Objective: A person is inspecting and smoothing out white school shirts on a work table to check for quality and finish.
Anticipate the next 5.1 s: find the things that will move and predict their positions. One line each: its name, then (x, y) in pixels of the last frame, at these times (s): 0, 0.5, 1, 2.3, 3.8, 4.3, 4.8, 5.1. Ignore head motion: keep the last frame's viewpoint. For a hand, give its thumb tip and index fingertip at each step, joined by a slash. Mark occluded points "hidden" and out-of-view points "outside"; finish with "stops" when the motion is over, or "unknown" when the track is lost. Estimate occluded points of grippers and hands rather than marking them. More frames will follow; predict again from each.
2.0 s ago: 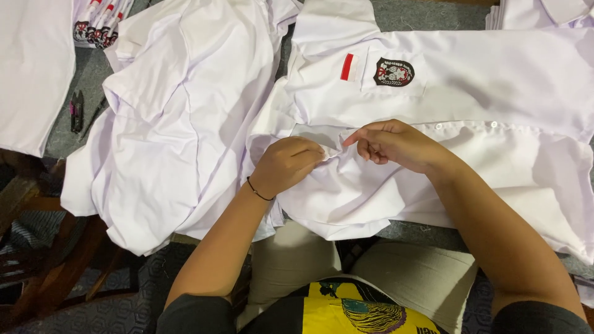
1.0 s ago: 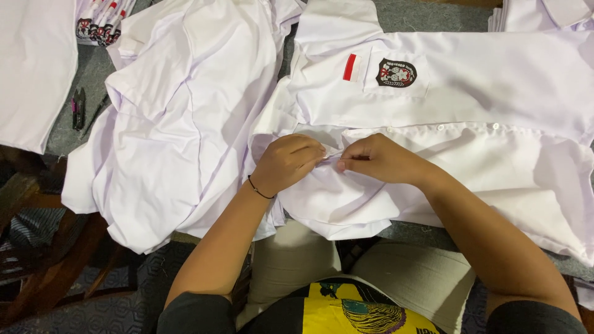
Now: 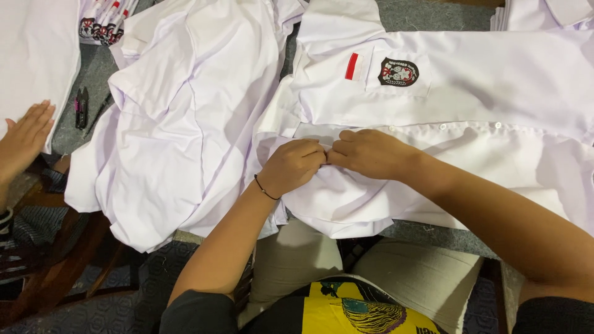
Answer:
white school shirt with crest and red flag patch: (427, 127) (428, 126) (428, 126) (427, 125) (443, 129) (447, 132) (466, 135) (442, 127)
left hand: (324, 155)/(319, 163) (328, 154)/(321, 163) (327, 154)/(321, 161) (325, 155)/(320, 165) (297, 126)/(300, 125) (284, 182)/(275, 182) (289, 120)/(271, 95) (344, 268)/(356, 225)
right hand: (345, 157)/(339, 157) (341, 153)/(343, 150) (342, 156)/(350, 155) (340, 160)/(342, 156) (578, 157)/(567, 166) (589, 205)/outside outside outside

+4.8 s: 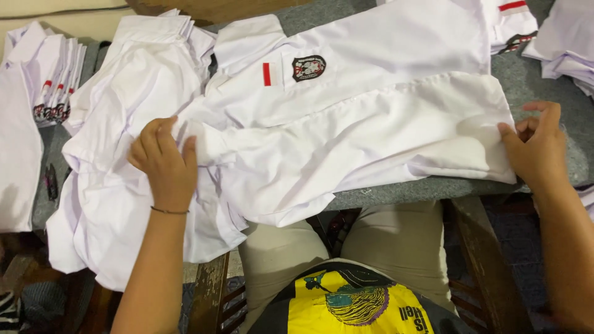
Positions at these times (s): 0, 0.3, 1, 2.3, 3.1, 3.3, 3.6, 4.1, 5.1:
white school shirt with crest and red flag patch: (345, 102) (349, 102) (350, 112) (341, 122) (346, 119) stops
left hand: (191, 136)/(172, 121) (287, 249)/(284, 207) (252, 227)/(232, 233) (233, 222)/(237, 214) (219, 153)/(211, 132) (221, 152)/(213, 126) (218, 158)/(213, 124) (221, 165)/(238, 123) (293, 185)/(268, 143)
right hand: (505, 126)/(528, 109) (496, 148)/(527, 127) (521, 145)/(557, 123) (483, 143)/(493, 138) (508, 105)/(486, 108) (497, 112)/(510, 104) (508, 106)/(512, 112) (456, 129)/(456, 109) (542, 119)/(556, 104)

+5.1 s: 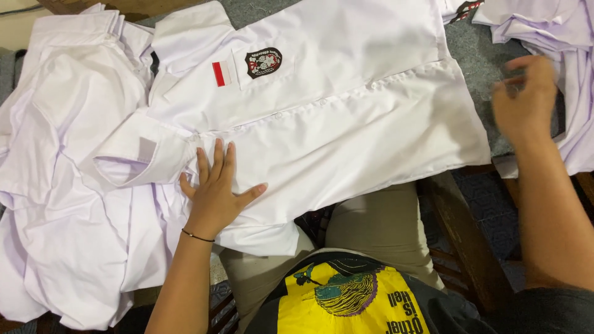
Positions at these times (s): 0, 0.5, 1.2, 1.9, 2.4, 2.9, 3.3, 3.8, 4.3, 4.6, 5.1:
right hand: (499, 83)/(510, 67) (408, 164)/(402, 148) (459, 131)/(450, 126) (422, 186)/(421, 180) (405, 180)/(408, 177) (421, 177)/(417, 176) (407, 183)/(409, 181) (440, 176)/(437, 172) (450, 175)/(446, 174) (462, 167)/(460, 168) (508, 150)/(510, 150)

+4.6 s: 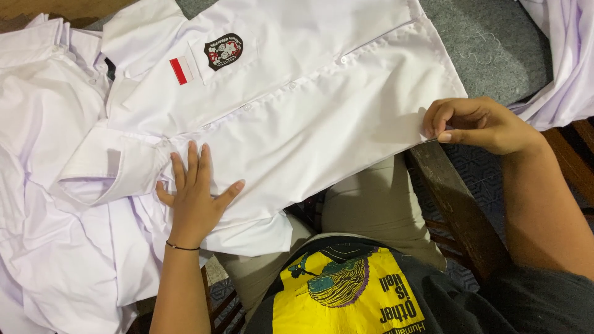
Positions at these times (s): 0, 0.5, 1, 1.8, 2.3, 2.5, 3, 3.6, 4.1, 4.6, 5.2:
right hand: (442, 138)/(440, 139) (488, 114)/(490, 113) (511, 49)/(522, 30) (477, 102)/(490, 120) (493, 73)/(494, 66) (474, 71)/(464, 37) (487, 27)/(499, 7) (421, 19)/(422, 20) (408, 33)/(424, 25) (427, 21)/(423, 19) outside

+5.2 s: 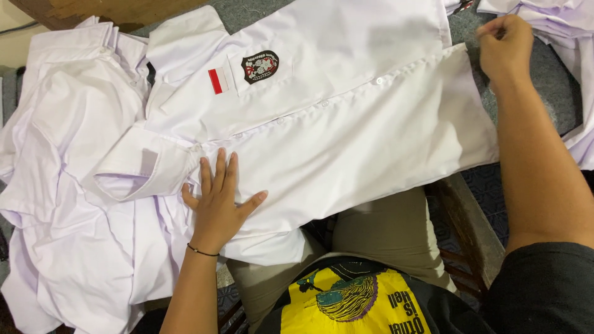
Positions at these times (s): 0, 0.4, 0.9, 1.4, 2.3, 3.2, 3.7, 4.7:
left hand: (264, 192)/(234, 154) (264, 193)/(234, 154) (275, 184)/(246, 145) (429, 96)/(421, 60) (396, 99)/(400, 100) (393, 105)/(395, 87) (387, 114)/(386, 112) (392, 118)/(385, 108)
right hand: (483, 31)/(483, 32) (492, 22)/(486, 21) (460, 39)/(471, 20) (427, 78)/(439, 49) (415, 109)/(412, 107) (410, 95)/(410, 102) (406, 113)/(408, 117) (389, 115)/(387, 116)

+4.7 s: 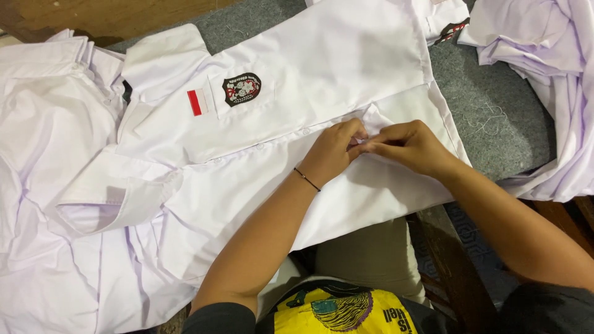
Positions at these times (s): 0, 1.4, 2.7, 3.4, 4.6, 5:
left hand: (371, 149)/(364, 139) (360, 147)/(364, 146) (371, 141)/(369, 133) (371, 141)/(372, 136) (359, 130)/(358, 110) (349, 130)/(351, 111)
right hand: (367, 148)/(365, 149) (386, 142)/(388, 142) (472, 79)/(477, 86) (481, 100)/(511, 70) (450, 94)/(457, 93) (432, 77)/(434, 80)

